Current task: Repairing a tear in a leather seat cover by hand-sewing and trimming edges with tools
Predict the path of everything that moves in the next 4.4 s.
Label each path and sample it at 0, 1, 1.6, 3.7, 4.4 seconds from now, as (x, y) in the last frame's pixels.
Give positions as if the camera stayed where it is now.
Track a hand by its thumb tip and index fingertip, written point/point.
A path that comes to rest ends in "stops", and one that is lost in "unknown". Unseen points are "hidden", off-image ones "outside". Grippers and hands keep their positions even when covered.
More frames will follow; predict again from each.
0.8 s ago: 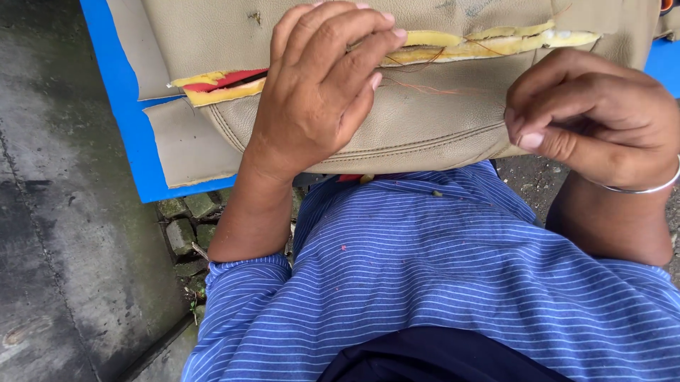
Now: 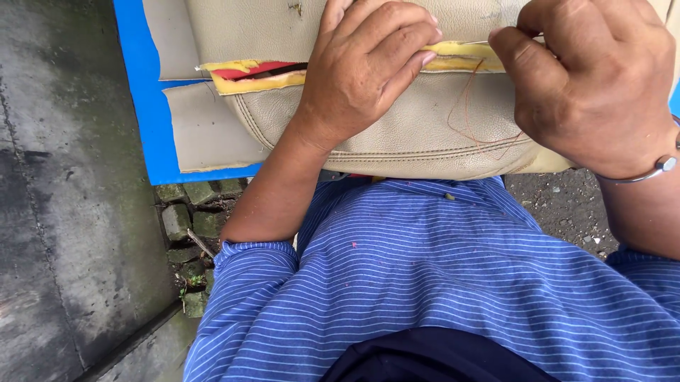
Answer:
beige leather seat cover: (430, 85) (428, 90) (421, 90) (427, 87) (416, 96)
sewing needle with orange thread: (499, 38) (455, 45) (456, 46) hidden (428, 74)
left hand: (431, 46)/(434, 34) (413, 71)/(405, 59) (417, 59)/(405, 56) (432, 50)/(414, 42) (424, 44)/(413, 43)
right hand: (526, 21)/(504, 32) (509, 45)/(469, 31) (514, 17)/(479, 24) unknown

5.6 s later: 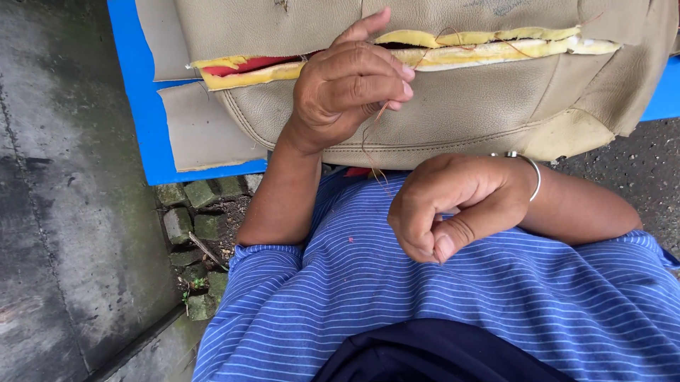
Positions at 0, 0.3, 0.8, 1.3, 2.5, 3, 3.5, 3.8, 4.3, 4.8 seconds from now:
beige leather seat cover: (430, 83) (430, 83) (419, 81) (412, 87) (400, 92) (401, 94) (407, 96) (400, 89) (397, 91) (398, 96)
sewing needle with orange thread: (409, 207) (412, 149) (454, 158) (573, 124) (412, 43) (406, 47) (405, 41) (404, 37) (401, 41) (404, 48)
left hand: (398, 99)/(410, 96) (382, 110)/(389, 109) (387, 80)/(385, 49) (372, 38)/(372, 33) (380, 38)/(382, 34) (367, 55)/(362, 54) (377, 93)/(358, 77) (367, 74)/(355, 57) (364, 69)/(357, 54) (368, 72)/(363, 59)
right hand: (436, 254)/(434, 253) (435, 168)/(436, 167) (488, 163)/(478, 163) (570, 101)/(554, 98) (454, 28)/(446, 35) (455, 39)/(416, 36) unknown

